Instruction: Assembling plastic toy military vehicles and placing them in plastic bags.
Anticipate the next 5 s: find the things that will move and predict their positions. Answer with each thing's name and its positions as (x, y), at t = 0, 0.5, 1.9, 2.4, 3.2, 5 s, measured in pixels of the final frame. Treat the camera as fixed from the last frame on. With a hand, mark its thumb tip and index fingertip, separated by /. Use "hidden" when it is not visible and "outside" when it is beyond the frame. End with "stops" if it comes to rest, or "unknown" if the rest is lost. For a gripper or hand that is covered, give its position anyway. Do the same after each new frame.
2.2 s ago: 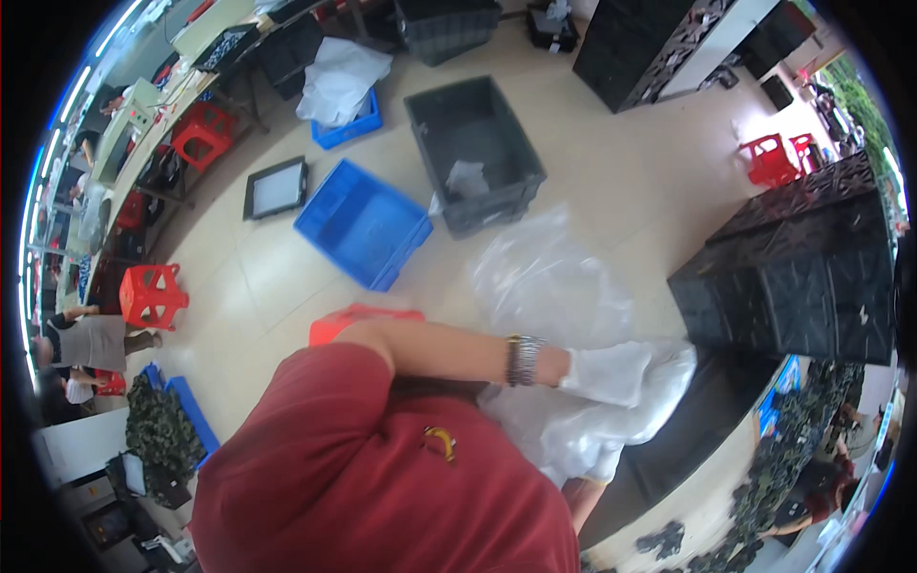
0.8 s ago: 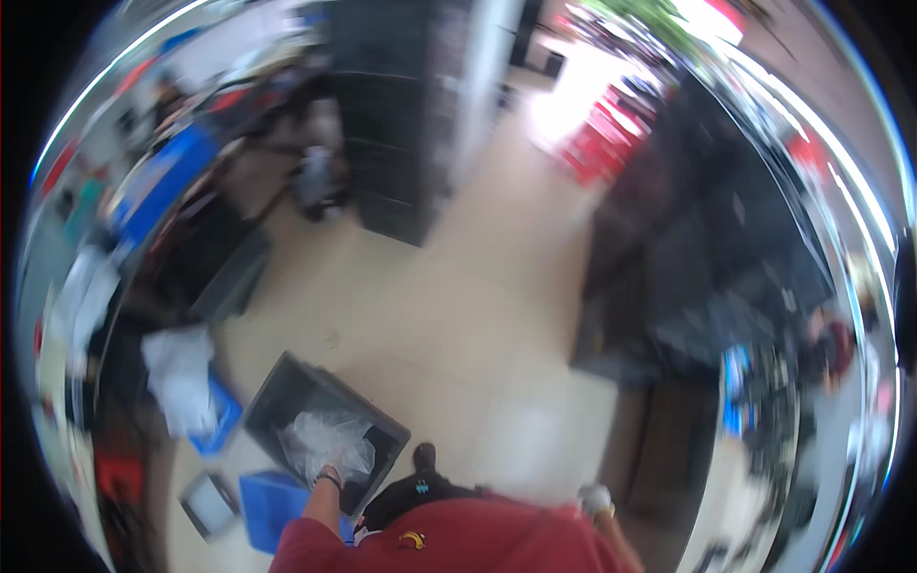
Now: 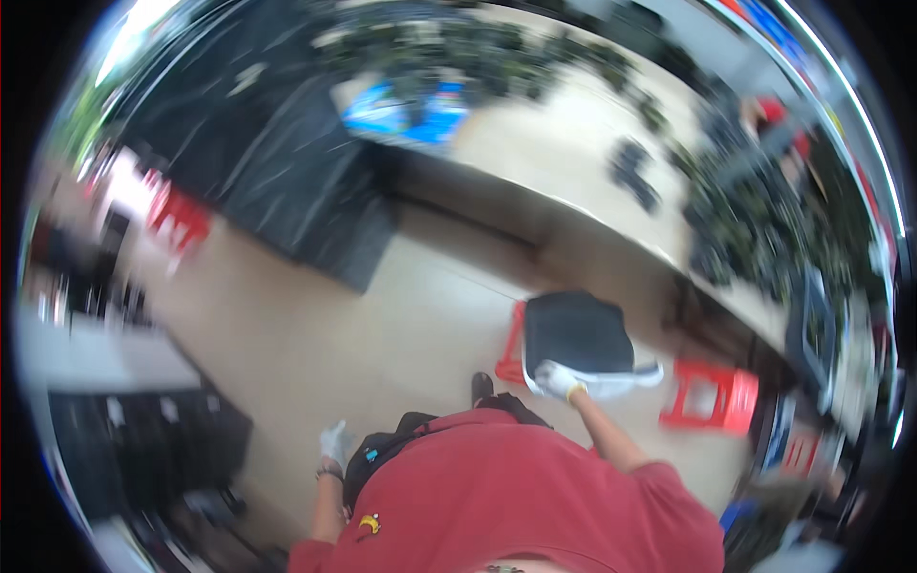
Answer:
red stool with black cushioned seat: (573, 341) (582, 349) (582, 352) (591, 359) (632, 349) (632, 349)
small black toy seat: hidden (659, 201) (659, 201) (659, 201) (659, 201) (674, 225)
left hand: (346, 421)/(348, 424) (372, 318)/(370, 318) (508, 175)/(509, 177) (497, 155)/(496, 158) (646, 202)/(666, 186) (690, 180)/(681, 163)
right hand: (538, 389)/(536, 384) (555, 404)/(557, 403) (584, 401)/(584, 401) (641, 361)/(648, 378) (733, 297)/(733, 309) (652, 239)/(664, 224)

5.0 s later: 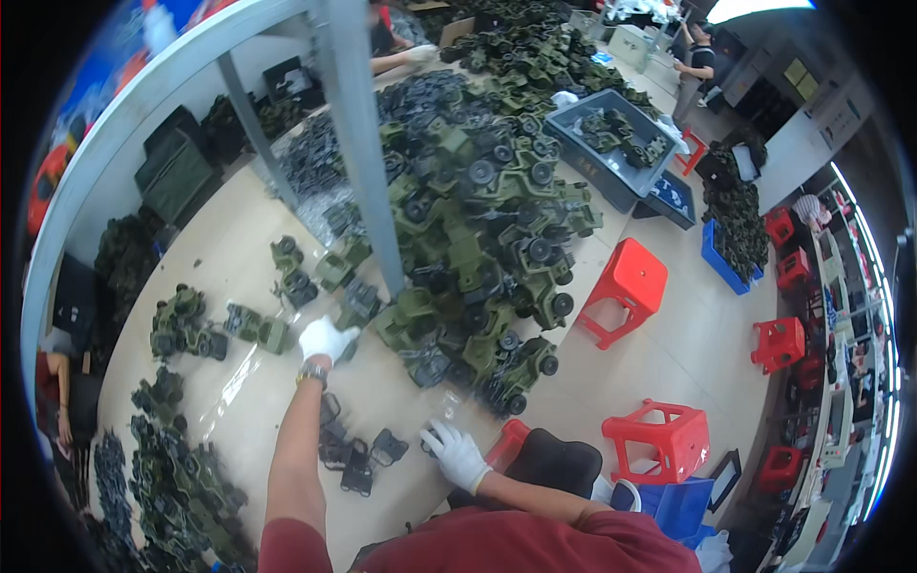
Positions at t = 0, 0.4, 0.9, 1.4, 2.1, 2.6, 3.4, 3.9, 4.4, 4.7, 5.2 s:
green toy military vehicle: (354, 311) (363, 358) (298, 407) (262, 479) (249, 496) (249, 517) (183, 524) (209, 535) stops
green toy military vehicle: (258, 328) (258, 328) (258, 328) hidden hidden hidden (256, 330) (259, 356) (296, 481) (287, 488) (282, 490)
small black toy seat: (433, 441) (436, 441) (410, 472) outside outside outside hidden hidden hidden hidden hidden
small black toy seat: (388, 447) (388, 447) (388, 447) (388, 447) (388, 447) (388, 447) (388, 447) (388, 447) (392, 443) (348, 468) (342, 502)
left hand: (362, 333)/(331, 323) (378, 360)/(364, 360) (274, 404)/(304, 382) (240, 496)/(248, 466) (274, 523)/(245, 493) (259, 531)/(235, 501) (182, 560)/(192, 538) (253, 503)/(260, 492) (280, 477)/(289, 469) (289, 490)/(280, 476) (302, 502)/(276, 486)
right hand: (439, 456)/(423, 434) (439, 457)/(436, 439) (410, 481)/(419, 408) (332, 558)/(282, 517) (330, 541)/(285, 504) (311, 566)/(263, 506) (276, 371)/(267, 329) (269, 382)/(267, 347) (405, 454)/(381, 432) (351, 492)/(333, 454) (355, 515)/(310, 490)

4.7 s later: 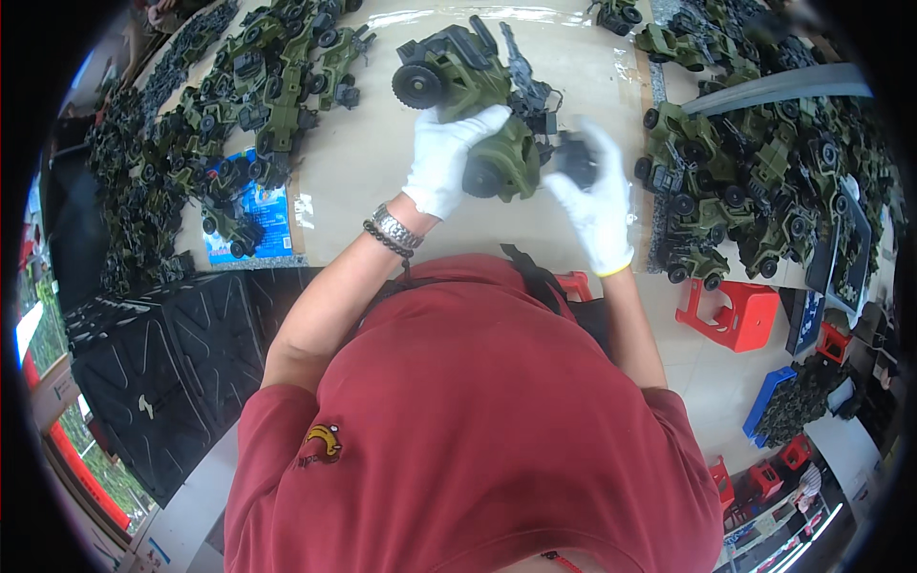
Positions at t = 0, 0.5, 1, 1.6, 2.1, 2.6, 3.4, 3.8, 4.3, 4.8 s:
green toy military vehicle: (477, 112) (505, 113) (498, 103) (260, 57) hidden hidden hidden hidden hidden hidden
green toy military vehicle: (616, 14) (616, 14) (616, 14) outside (634, 0) (496, 217) (387, 154) (370, 138) (380, 103) (432, 66)
small black toy seat: (576, 158) (564, 175) hidden hidden hidden hidden hidden hidden hidden hidden
small black toy seat: hidden hidden hidden hidden hidden hidden (537, 154) (600, 181) (609, 161) (513, 119)
left hand: (501, 112)/(496, 94) (537, 131)/(516, 90) (453, 119)/(491, 115) (221, 85)/(263, 62) (330, 98)/(337, 101) (497, 207)/(510, 208) (375, 153)/(393, 138) (345, 132)/(388, 122) (351, 92)/(393, 81) (411, 80)/(433, 60)
right hand: (543, 179)/(570, 134) (536, 201)/(556, 132) (469, 160)/(507, 80) (591, 14)/outside (620, 13)/outside (548, 218)/(482, 182) (542, 163)/(552, 144) (609, 189)/(612, 165) (588, 170)/(606, 143) (466, 147)/(498, 83)

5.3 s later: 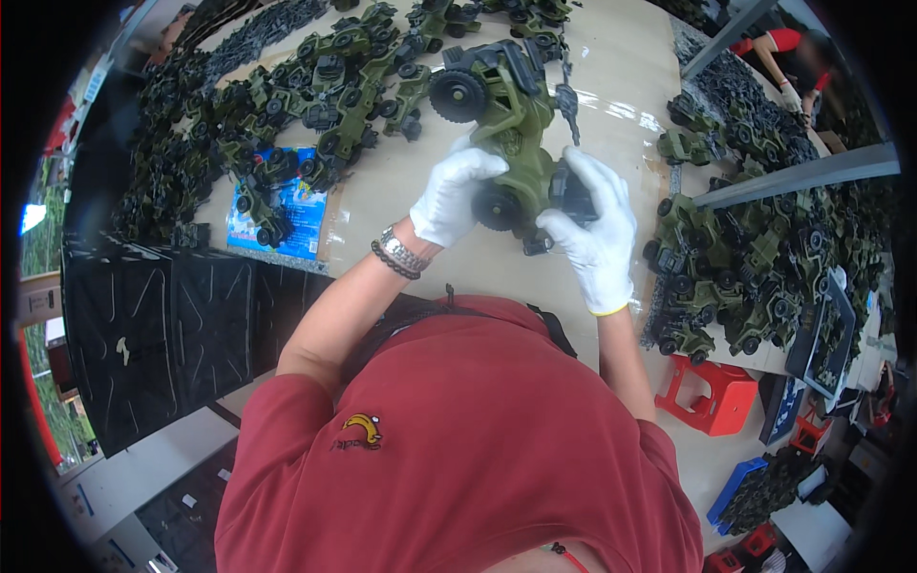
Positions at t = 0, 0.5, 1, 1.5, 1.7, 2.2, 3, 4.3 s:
green toy military vehicle: (509, 136) (513, 140) (523, 138) (529, 130) (526, 127) (484, 134) (297, 70) hidden
green toy military vehicle: (686, 148) (686, 148) (686, 148) (686, 148) (686, 148) (686, 148) (691, 145) (542, 171)
small black toy seat: (573, 193) (579, 205) (584, 210) (571, 206) (568, 201) (525, 133) hidden hidden
small black toy seat: (591, 209) (591, 209) (591, 209) (591, 209) (591, 209) (591, 209) (591, 209) (598, 247)
left hand: (499, 155)/(523, 121) (538, 170)/(532, 130) (549, 181)/(532, 125) (541, 150)/(539, 112) (537, 146)/(538, 114) (496, 128)/(519, 119) (248, 79)/(280, 72) (520, 162)/(528, 161)
right hand: (544, 219)/(573, 156) (541, 230)/(584, 168) (543, 245)/(586, 176) (534, 248)/(578, 154) (535, 250)/(569, 152) (492, 249)/(560, 122) (651, 148)/(679, 141) (585, 256)/(609, 240)

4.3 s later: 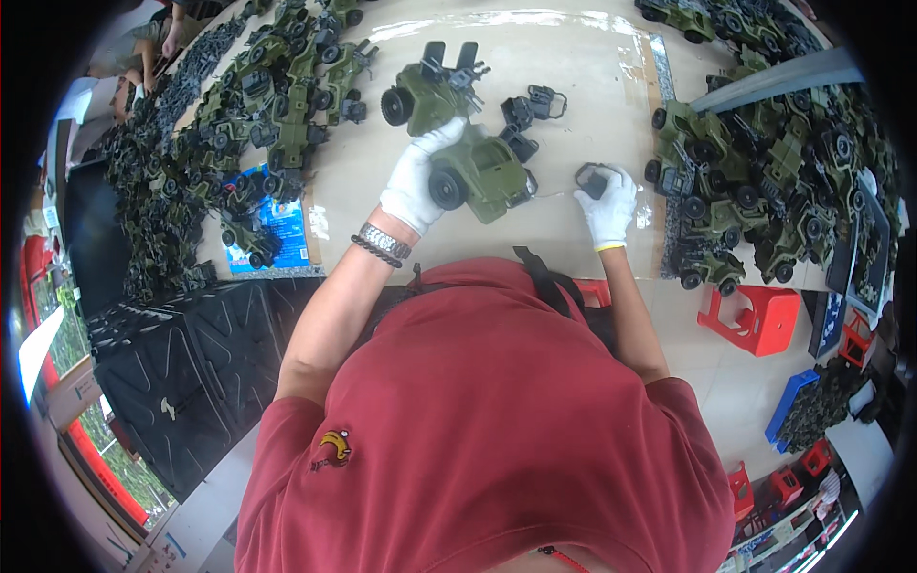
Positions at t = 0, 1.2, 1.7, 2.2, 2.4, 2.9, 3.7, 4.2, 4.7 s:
green toy military vehicle: (456, 136) (505, 132) (497, 154) (402, 118) (222, 95) hidden hidden hidden hidden
green toy military vehicle: hidden hidden (708, 138) (708, 138) (693, 142) (532, 170) (351, 170) (419, 160) (427, 154)
small black toy seat: (592, 180) (554, 196) hidden hidden hidden hidden hidden hidden hidden
small black toy seat: (520, 145) (520, 145) (520, 145) (520, 145) (520, 145) (517, 161) (515, 173) (564, 204) (523, 186)
left hand: (455, 119)/(469, 113) (535, 149)/(519, 106) (463, 126)/(494, 127) (347, 105)/(378, 101) (193, 122)/(236, 97) (462, 113)/(514, 162) (323, 149)/(365, 118) (405, 135)/(442, 117) (480, 158)/(477, 132)
right hand: (582, 191)/(604, 169) (543, 230)/(550, 171) (475, 223)/(524, 123) (597, 146)/(635, 117) (665, 163)/(684, 157) (601, 194)/(600, 188) (512, 208)/(505, 178) (565, 223)/(560, 183) (511, 224)/(518, 151)

